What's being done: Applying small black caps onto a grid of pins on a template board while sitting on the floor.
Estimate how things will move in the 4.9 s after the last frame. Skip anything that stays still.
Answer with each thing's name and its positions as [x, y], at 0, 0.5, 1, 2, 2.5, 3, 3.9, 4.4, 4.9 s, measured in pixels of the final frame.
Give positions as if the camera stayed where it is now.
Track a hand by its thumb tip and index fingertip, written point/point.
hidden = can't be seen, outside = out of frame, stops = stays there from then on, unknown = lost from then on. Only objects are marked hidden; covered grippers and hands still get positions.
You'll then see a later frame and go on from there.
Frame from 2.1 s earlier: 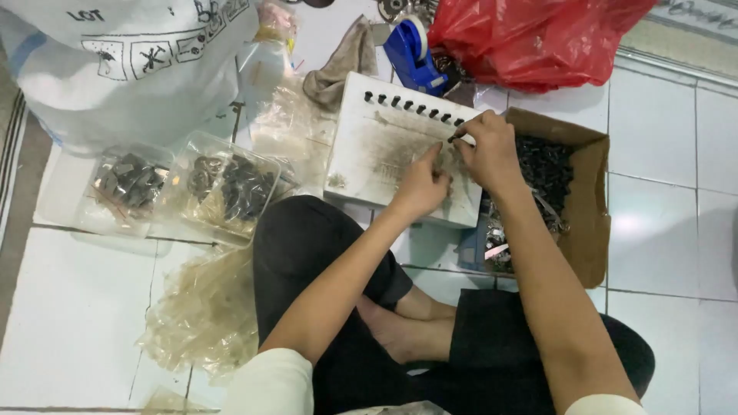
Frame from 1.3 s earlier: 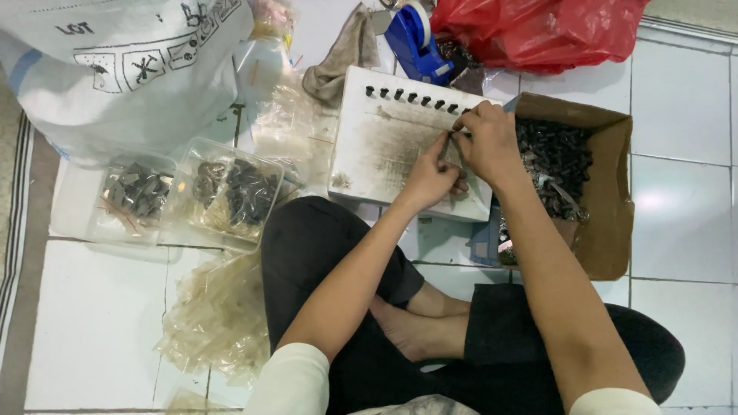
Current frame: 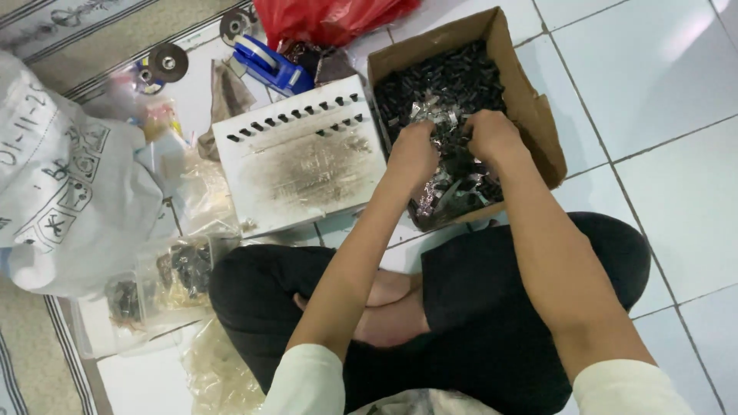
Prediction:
small black cap: hidden hidden hidden hidden [371, 161] [286, 168] [290, 169] [310, 166] [305, 130]
left hand: [430, 147]/[431, 135] [441, 137]/[443, 133] [446, 140]/[448, 135] [431, 142]/[432, 138] [364, 166]/[368, 156] [267, 181]/[264, 168] [266, 179]/[259, 169] [287, 178]/[283, 164] [283, 180]/[274, 154]
right hand: [474, 144]/[465, 137] [473, 134]/[468, 132] [465, 126]/[461, 126] [468, 127]/[469, 131] [417, 129]/[417, 127] [298, 167]/[295, 159] [272, 177]/[268, 173] [293, 177]/[293, 167] [292, 140]/[269, 129]

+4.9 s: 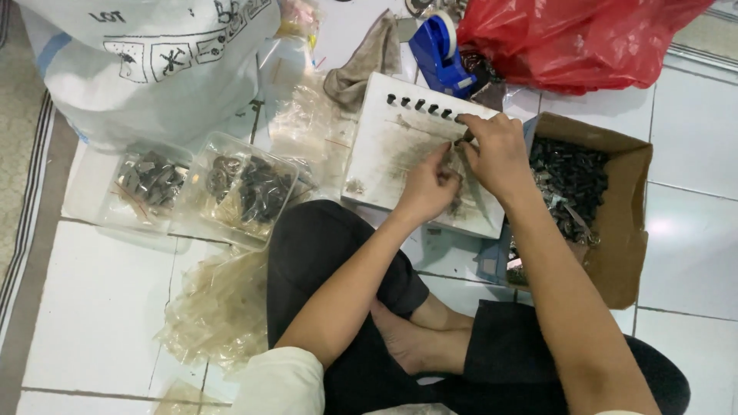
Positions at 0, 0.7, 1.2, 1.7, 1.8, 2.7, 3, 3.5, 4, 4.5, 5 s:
left hand: [456, 177]/[450, 146] [458, 184]/[450, 148] [458, 184]/[451, 148] [502, 196]/[478, 214] [527, 219]/[521, 220] [557, 171]/[556, 168] [573, 207]/[567, 204] [524, 261]/[520, 263] [522, 258]/[517, 262] [527, 253]/[520, 255] [578, 226]/[579, 220]
right hand: [466, 143]/[461, 121] [468, 148]/[459, 122] [469, 151]/[465, 117] [598, 225]/[608, 208] [589, 241]/[595, 229] [574, 207]/[571, 200] [585, 206]/[582, 197] [534, 202]/[530, 193] [541, 200]/[533, 197] [532, 209]/[531, 204] [577, 195]/[576, 190]

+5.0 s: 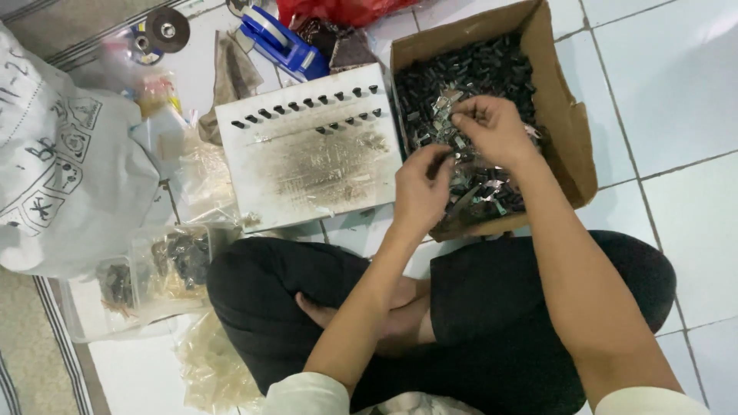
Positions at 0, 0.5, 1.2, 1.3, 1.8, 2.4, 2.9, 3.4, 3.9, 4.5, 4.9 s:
small black cap: [447, 154] [374, 190] [379, 197] [382, 197] [381, 194] [298, 138] [302, 131] [303, 135] [307, 130] stops
left hand: [448, 158]/[450, 150] [367, 199]/[369, 186] [370, 208]/[370, 197] [369, 207]/[371, 197] [366, 203]/[368, 195] [283, 185]/[265, 155] [297, 178]/[280, 145] [302, 175]/[287, 145] [333, 184]/[323, 211] [470, 134]/[477, 123] [481, 115]/[487, 107]
right hand: [455, 117]/[454, 111] [398, 182]/[394, 179] [387, 199]/[384, 198] [388, 197]/[385, 195] [386, 195]/[384, 193] [288, 135]/[280, 133] [300, 136]/[296, 132] [302, 143]/[294, 132] [408, 118]/[413, 99] [515, 137]/[509, 123] [505, 119]/[501, 111]

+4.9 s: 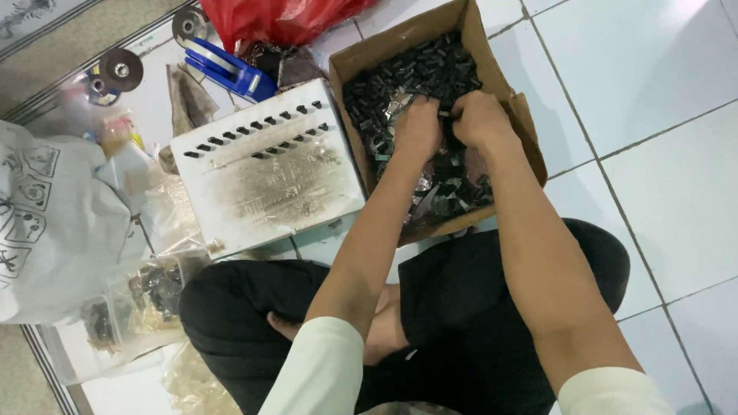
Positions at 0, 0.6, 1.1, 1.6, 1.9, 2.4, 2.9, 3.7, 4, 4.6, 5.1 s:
small black cap: hidden hidden [392, 112] [393, 112] [396, 112] [378, 135] [365, 152] [377, 145] [377, 143] [374, 143] [366, 157]
left hand: [430, 119]/[436, 111] [415, 114]/[419, 108] [393, 113]/[397, 109] [391, 114]/[395, 110] [396, 118]/[399, 108] [379, 142]/[379, 128] [365, 158]/[368, 154] [378, 151]/[377, 141] [377, 151]/[378, 144] [372, 148]/[381, 145] [368, 157]/[376, 156]
right hand: [455, 120]/[452, 113] [429, 114]/[434, 108] [440, 129]/[437, 126] [424, 138]/[424, 134] [422, 121]/[420, 115] [397, 123]/[402, 107] [369, 162]/[359, 146] [385, 160]/[383, 148] [387, 156]/[378, 146] [384, 157]/[377, 151] [407, 178]/[403, 167]

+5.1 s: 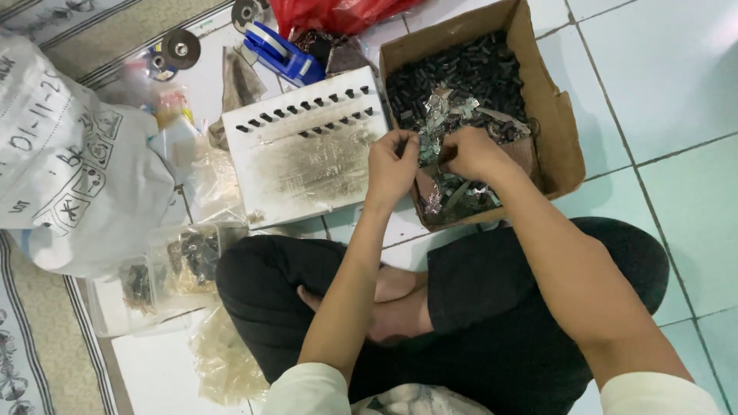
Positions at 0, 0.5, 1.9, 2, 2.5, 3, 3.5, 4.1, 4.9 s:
small black cap: [411, 137] [407, 149] [313, 201] [313, 203] [263, 203] [262, 208] [277, 210] [257, 159] [250, 177]
left hand: [413, 138]/[420, 138] [408, 152]/[415, 152] [301, 192]/[316, 197] [305, 195]/[319, 190] [263, 204]/[266, 193] [266, 208]/[264, 199] [276, 212]/[271, 204] [264, 191]/[258, 170] [260, 175]/[264, 168]
right hand: [444, 164]/[441, 155] [433, 138]/[430, 136] [285, 216]/[282, 212] [292, 208]/[286, 207] [290, 193]/[290, 190] [271, 204]/[267, 204] [292, 206]/[290, 205] [265, 152]/[259, 147] [250, 173]/[238, 171]

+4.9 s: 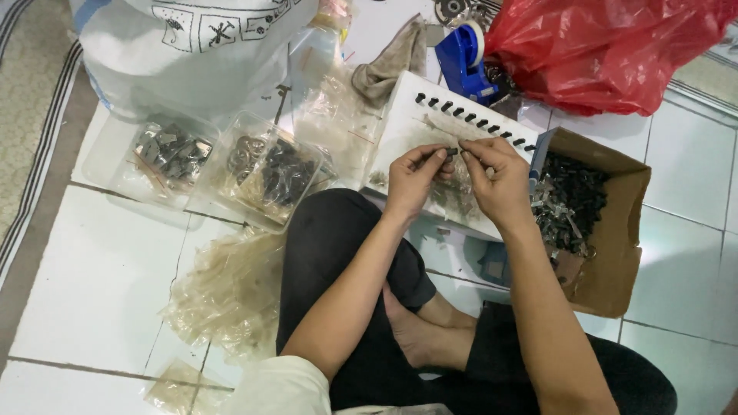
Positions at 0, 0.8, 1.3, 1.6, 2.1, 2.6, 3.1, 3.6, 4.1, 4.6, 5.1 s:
small black cap: [452, 151] [457, 156] [454, 167] [459, 166] [464, 141] [452, 138] stops
left hand: [444, 152]/[446, 148] [449, 158]/[450, 150] [452, 167]/[456, 160] [455, 167]/[459, 159] [440, 164]/[442, 147] [439, 164]/[442, 149] [439, 165]/[443, 150] [445, 168]/[447, 154] [542, 222]/[547, 211] [521, 206]/[521, 209] [578, 210]/[581, 198]
right hand: [469, 151]/[461, 141] [468, 156]/[468, 150] [464, 170]/[460, 163] [467, 171]/[465, 162] [474, 132]/[471, 124] [459, 142]/[457, 134] [455, 142]/[455, 133] [468, 140]/[475, 124] [586, 238]/[588, 229] [564, 237]/[562, 227] [544, 245]/[542, 245]

